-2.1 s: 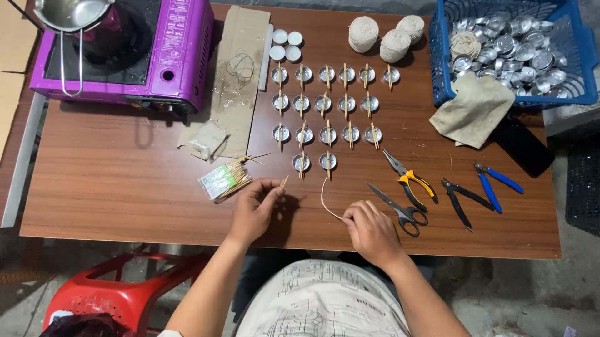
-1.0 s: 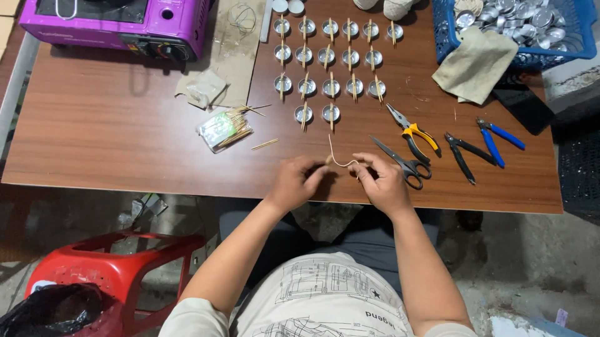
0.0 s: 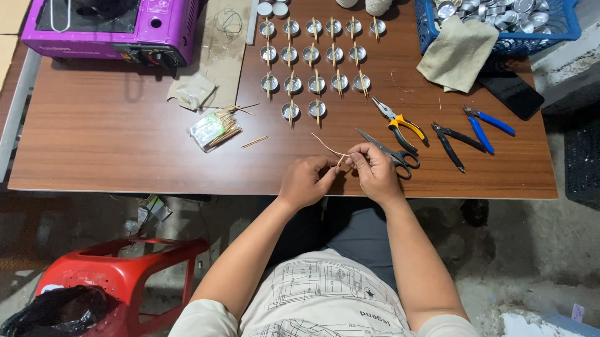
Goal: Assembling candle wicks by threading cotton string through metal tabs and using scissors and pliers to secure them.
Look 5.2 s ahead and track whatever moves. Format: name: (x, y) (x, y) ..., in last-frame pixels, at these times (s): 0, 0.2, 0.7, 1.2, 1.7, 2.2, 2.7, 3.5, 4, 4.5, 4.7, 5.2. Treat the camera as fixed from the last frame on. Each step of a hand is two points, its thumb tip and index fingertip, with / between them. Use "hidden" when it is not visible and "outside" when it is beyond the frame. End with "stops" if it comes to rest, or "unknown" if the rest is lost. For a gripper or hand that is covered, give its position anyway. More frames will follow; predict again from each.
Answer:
pair of wooden toothpicks: (339, 162) (340, 160) (339, 157) (338, 156) (335, 155) (332, 152) (325, 154) (324, 151) (320, 151) (311, 145) (313, 145) (326, 149)
white cotton wick string: (337, 153) (335, 153) (342, 162) (338, 163) (335, 161) (337, 160) (335, 159) (335, 159) (333, 162) (319, 159) (320, 156) (342, 143)
left hand: (338, 170)/(342, 164) (337, 167)/(341, 164) (337, 162)/(340, 165) (335, 161)/(338, 165) (333, 160)/(333, 161) (326, 158)/(330, 158) (321, 158)/(327, 161) (318, 154)/(323, 159) (316, 156)/(321, 160) (306, 149)/(310, 151) (308, 151)/(312, 151) (320, 154)/(322, 151)
right hand: (354, 151)/(350, 153) (353, 151)/(349, 154) (346, 158)/(343, 157) (342, 159)/(337, 158) (339, 161)/(335, 160) (337, 162)/(334, 158) (340, 159)/(335, 156) (339, 163)/(336, 156) (337, 151)/(332, 138) (319, 158)/(323, 158) (326, 151)/(327, 155) (347, 142)/(345, 145)

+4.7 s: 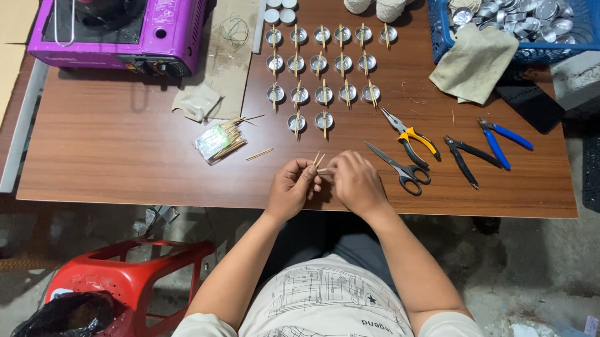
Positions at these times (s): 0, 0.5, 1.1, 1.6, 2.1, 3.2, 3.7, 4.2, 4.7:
pair of wooden toothpicks: (318, 161) (331, 165) (332, 165) (332, 166) (332, 166) (334, 170) stops
white cotton wick string: (325, 171) (349, 160) (345, 164) (345, 167) (348, 169) (346, 174) (342, 172) (341, 178) (340, 183)
left hand: (313, 167)/(317, 166) (326, 170)/(327, 167) (328, 170)/(329, 168) (329, 172)/(330, 171) stops
right hand: (332, 167)/(332, 170) (354, 159)/(351, 162) (351, 159)/(348, 160) (350, 159)/(347, 160) (351, 158)/(349, 159) (350, 161)/(347, 162) (343, 166)/(342, 166) (338, 172)/(333, 156) (339, 168)/(328, 168)

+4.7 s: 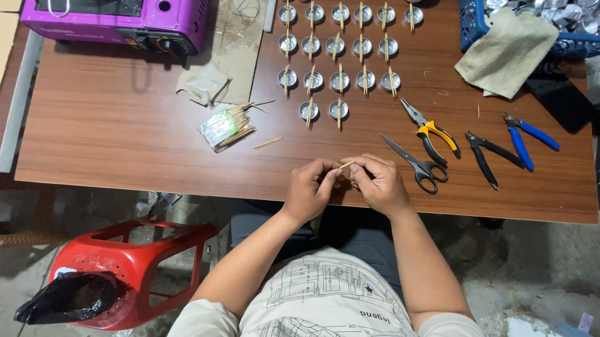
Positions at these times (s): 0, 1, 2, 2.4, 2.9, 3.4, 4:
left hand: (338, 168)/(341, 168) (336, 167)/(340, 168) (345, 173)/(344, 168) (347, 178)/(348, 173) (344, 169)/(343, 166) stops
right hand: (353, 163)/(342, 162) (344, 169)/(341, 174) (348, 168)/(343, 165) (345, 171)/(346, 152) (349, 166)/(344, 165) (350, 167)/(343, 164) (347, 170)/(341, 161)

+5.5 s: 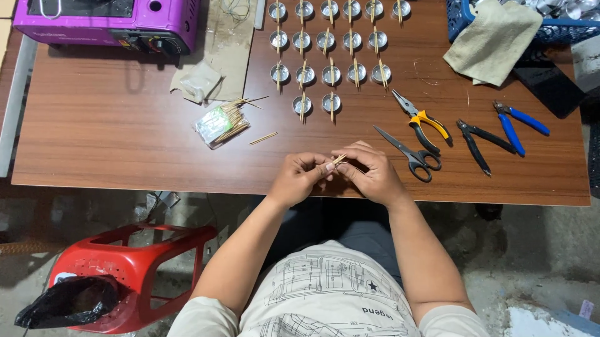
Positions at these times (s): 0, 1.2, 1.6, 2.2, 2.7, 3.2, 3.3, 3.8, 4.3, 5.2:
pair of wooden toothpicks: (338, 160) (338, 160) (331, 155) (315, 148) (315, 147) (315, 148) (315, 148) (316, 149) (315, 149) (321, 153)
black-handled scissors: (412, 155) (412, 155) (412, 155) (412, 159) (384, 182) (354, 188) (354, 188) (340, 194) (339, 193) (381, 162)
left hand: (333, 165)/(335, 165) (333, 166)/(335, 164) (325, 161)/(328, 162) (312, 153)/(315, 156) (312, 152)/(314, 155) (312, 154)/(314, 156) (312, 154)/(314, 155) (313, 154)/(315, 157) (312, 155)/(314, 157) (317, 159)/(318, 161)
right hand: (337, 164)/(332, 154) (338, 162)/(331, 158) (384, 156)/(378, 146) (423, 175)/(420, 153) (394, 199)/(384, 170) (367, 221)/(345, 188) (371, 221)/(345, 190) (359, 222)/(333, 197) (348, 217)/(331, 193) (385, 180)/(385, 170)

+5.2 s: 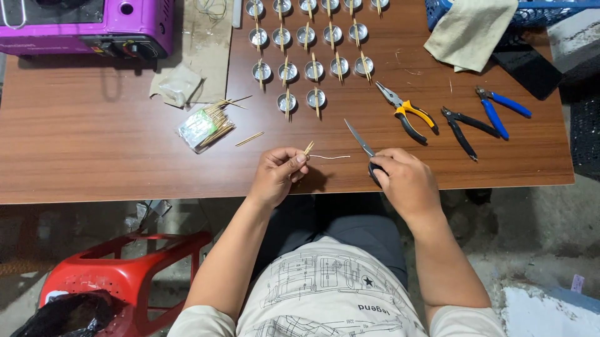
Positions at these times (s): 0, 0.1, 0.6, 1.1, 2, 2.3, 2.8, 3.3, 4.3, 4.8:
pair of wooden toothpicks: (308, 149) (309, 149) (310, 149) (310, 149) (309, 150) (309, 150) (313, 183) (342, 201) (347, 205) (345, 212)
thin pale thread: (451, 85) (451, 85) (451, 85) (453, 85) (493, 146) (489, 155) (343, 208) (348, 227) (358, 213) (344, 205)
left hand: (305, 156)/(306, 157) (305, 155)/(307, 157) (305, 158)/(308, 160) (305, 158)/(308, 159) (304, 159)/(306, 162) (304, 159)/(307, 162) (309, 189)/(311, 192) (336, 205)/(339, 207) (339, 206)/(341, 212) (338, 211)/(342, 216)
right hand: (374, 172)/(374, 161) (375, 171)/(373, 162) (457, 98)/(470, 85) (449, 93)/(451, 93) (473, 146)/(569, 127) (452, 177)/(441, 171) (408, 233)/(391, 212) (353, 238)/(356, 243) (363, 209)/(361, 213) (343, 195)/(343, 202)

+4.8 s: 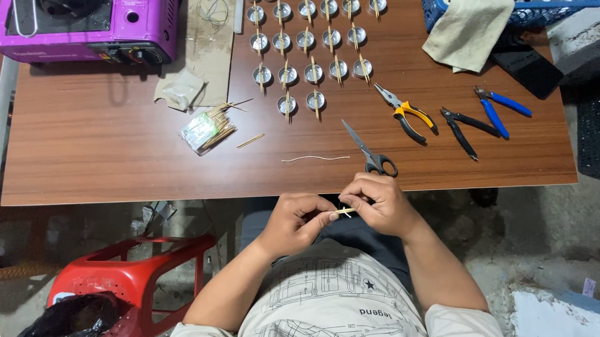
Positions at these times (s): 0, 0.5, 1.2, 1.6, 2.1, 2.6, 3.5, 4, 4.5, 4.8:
pair of wooden toothpicks: (343, 212) (335, 193) (331, 195) (331, 196) (335, 214) (331, 199) (326, 200) (329, 201) (338, 199) (342, 197)
thin pale thread: (340, 204) (330, 207) (328, 203) hidden hidden hidden hidden hidden hidden hidden
left hand: (336, 210)/(339, 215) (325, 196)/(331, 196) (315, 200)/(325, 200) (318, 200)/(326, 200) (317, 214)/(330, 218) (316, 201)/(324, 201) (322, 200)/(325, 198) (328, 209)/(328, 203) (339, 207)/(340, 201) (342, 204)/(343, 198)
right hand: (341, 195)/(341, 202) (337, 207)/(342, 210) (328, 202)/(339, 211) (334, 194)/(337, 202) (327, 203)/(330, 212) (333, 203)/(334, 214) (324, 206)/(324, 201) (337, 207)/(332, 213) (347, 208)/(342, 210) (350, 207)/(348, 211)

